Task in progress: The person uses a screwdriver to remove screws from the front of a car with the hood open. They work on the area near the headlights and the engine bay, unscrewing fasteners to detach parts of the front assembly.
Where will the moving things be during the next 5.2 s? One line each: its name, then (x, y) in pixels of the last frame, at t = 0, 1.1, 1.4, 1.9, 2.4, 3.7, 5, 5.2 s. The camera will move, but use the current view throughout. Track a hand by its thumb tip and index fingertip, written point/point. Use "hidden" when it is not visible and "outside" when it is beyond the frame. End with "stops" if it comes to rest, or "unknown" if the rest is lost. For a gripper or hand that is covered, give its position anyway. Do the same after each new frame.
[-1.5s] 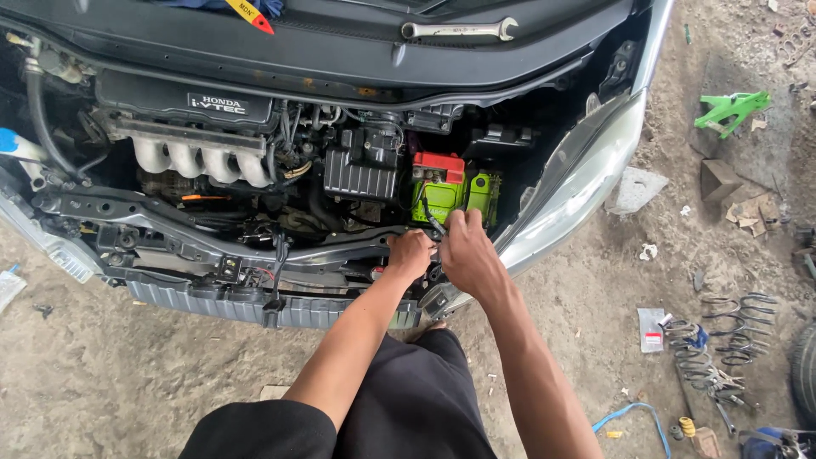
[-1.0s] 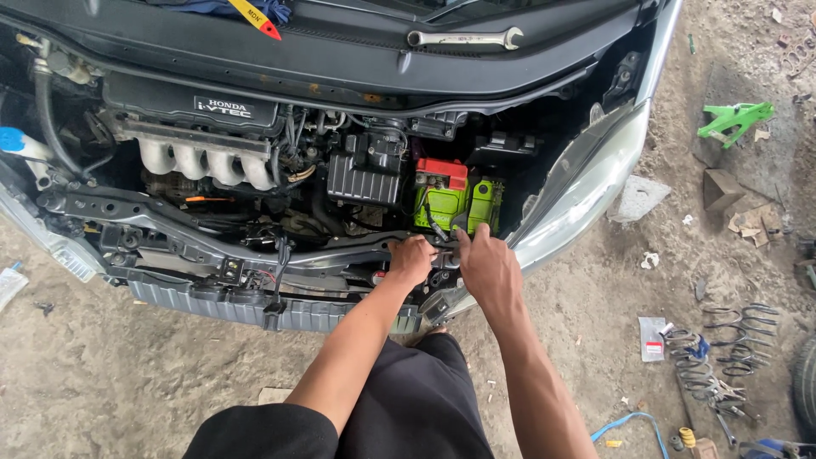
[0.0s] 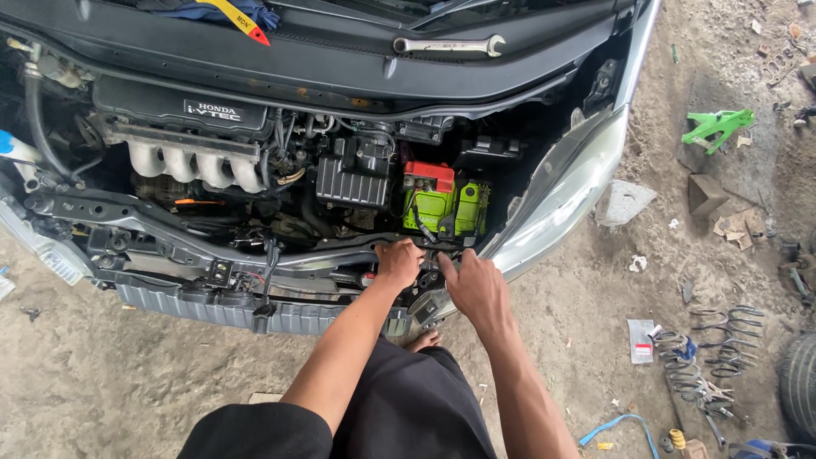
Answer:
screwdriver with dark green handle: (441, 258) (460, 285) (457, 286) (452, 278) (455, 276) (452, 278) (452, 267) (449, 264)
left hand: (421, 260)/(422, 257) (421, 286)/(421, 278) (428, 290)/(428, 276) (449, 273)/(442, 274) stops
right hand: (439, 261)/(461, 273) (462, 295)/(463, 283) (455, 291)/(468, 291) (440, 279)/(460, 275) (447, 277)/(470, 282) (445, 290)/(460, 270) (447, 268)/(469, 264) (447, 261)/(465, 256)

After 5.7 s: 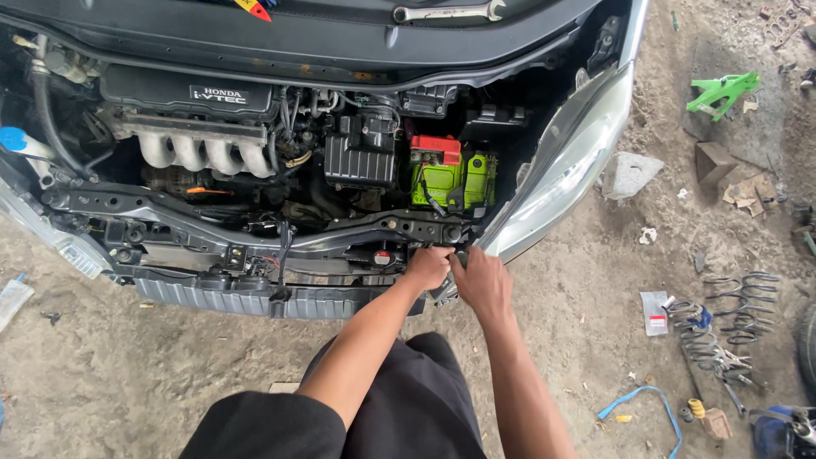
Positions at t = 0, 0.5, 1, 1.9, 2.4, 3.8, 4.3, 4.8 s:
screwdriver with dark green handle: (459, 258) (454, 314) (428, 303) (424, 296) (426, 297) (428, 298) (430, 298) (419, 299)
left hand: (451, 264)/(454, 253) (451, 279)/(443, 273) (430, 270)/(431, 265) (429, 265)/(430, 262) (433, 263)/(431, 261) (435, 263)/(431, 262) (436, 262)/(432, 263) (424, 270)/(423, 268)
right hand: (449, 259)/(466, 265) (452, 343)/(456, 333) (422, 328)/(422, 326) (426, 316)/(420, 317) (433, 316)/(416, 320) (437, 316)/(420, 320) (425, 313)/(433, 314) (426, 316)/(414, 322)

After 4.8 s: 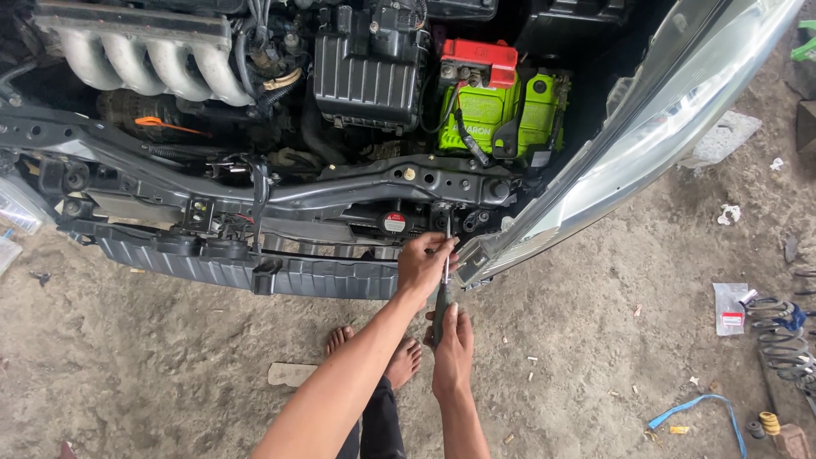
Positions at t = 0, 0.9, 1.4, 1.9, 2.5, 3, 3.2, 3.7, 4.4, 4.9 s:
left hand: (454, 242)/(453, 240) (449, 233)/(446, 229) (451, 232)/(446, 228) (451, 232)/(446, 227) (451, 233)/(444, 228) (445, 230)/(439, 227) stops
right hand: (454, 308)/(438, 314) (441, 298)/(435, 304) (435, 305)/(439, 311) (458, 302)/(430, 303) (452, 302)/(431, 303) (447, 301)/(422, 309) (427, 309)/(434, 309) (442, 306)/(421, 303) (448, 307)/(424, 306) (430, 307)/(420, 305)

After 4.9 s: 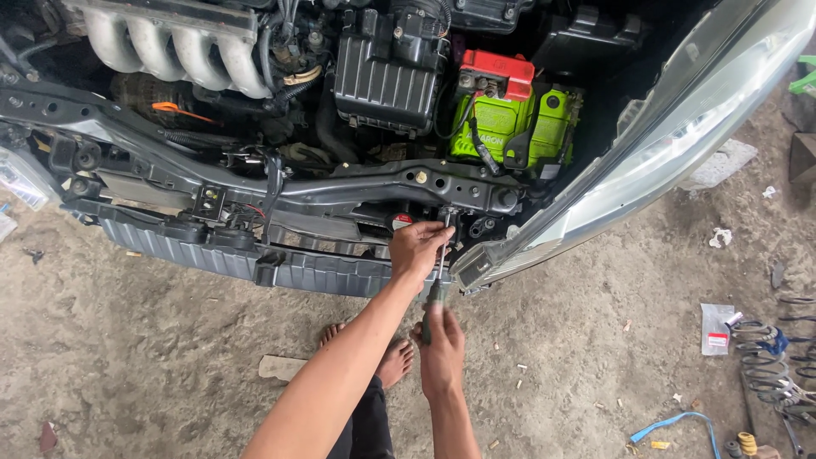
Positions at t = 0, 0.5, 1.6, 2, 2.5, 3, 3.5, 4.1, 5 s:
screwdriver with dark green handle: (439, 282) (440, 283) (362, 298) (189, 269) (180, 236) (179, 227) (190, 202) hidden hidden
left hand: (452, 231)/(445, 226) (454, 230)/(445, 227) (369, 229)/(356, 207) (178, 244)/(178, 209) (197, 228)/(199, 194) (199, 225)/(203, 194) (233, 216)/(236, 212) (208, 198)/(209, 210) (201, 200)/(216, 199)
right hand: (434, 308)/(424, 305) (432, 310)/(435, 317) (360, 319)/(380, 307) (154, 285)/(178, 261) (114, 244)/(137, 219) (121, 234)/(126, 213) (84, 196)/(136, 186) (104, 178)/(130, 175) (112, 183)/(139, 152)

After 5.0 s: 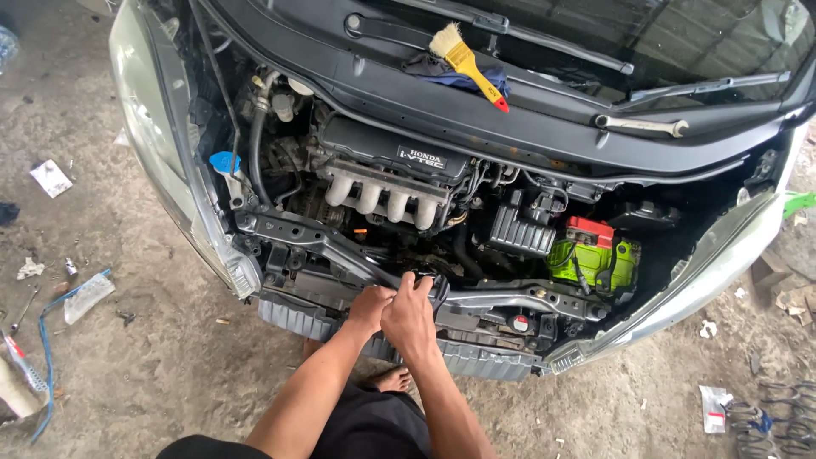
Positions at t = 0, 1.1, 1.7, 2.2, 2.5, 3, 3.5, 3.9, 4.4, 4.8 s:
screwdriver with dark green handle: hidden hidden hidden hidden (398, 299) (399, 304) (374, 294) (280, 245) (259, 219) (258, 217)
left hand: (393, 302)/(396, 299) (394, 302)/(397, 302) (390, 303)/(393, 294) (392, 301)/(397, 300) (393, 300)/(393, 303) (392, 302)/(396, 296) (361, 290)/(359, 281) (273, 247)/(268, 238) (258, 225)/(260, 219) (263, 226)/(267, 220)
right hand: (393, 302)/(407, 282) (398, 293)/(412, 279) (394, 290)/(407, 281) (391, 297)/(409, 283) (396, 288)/(415, 286) (394, 311)/(405, 299) (362, 300)/(370, 285) (254, 249)/(267, 225) (227, 210)/(245, 196) (213, 195)/(254, 211)

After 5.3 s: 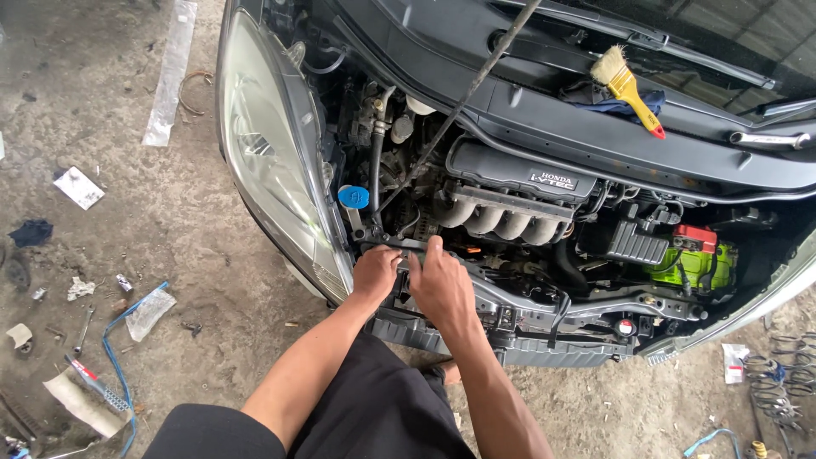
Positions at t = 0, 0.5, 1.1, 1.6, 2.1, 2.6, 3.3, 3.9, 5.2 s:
screwdriver with dark green handle: (413, 255) (413, 250) (409, 252) (408, 250) (411, 250) (411, 246) (416, 247) (411, 244) (408, 235)
left hand: (397, 258)/(400, 252) (396, 258)/(400, 252) (395, 256)/(400, 251) (394, 256)/(398, 251) (394, 257)/(401, 251) (394, 257)/(401, 252) (399, 241)/(399, 232) (399, 243)/(401, 235) (405, 242)/(406, 237)
right hand: (410, 258)/(426, 256) (408, 250)/(434, 254) (409, 261)/(421, 250) (409, 248)/(428, 244) (414, 264)/(426, 253) (410, 253)/(427, 251) (415, 252)/(422, 243) (408, 248)/(415, 238) (403, 226)/(425, 233)

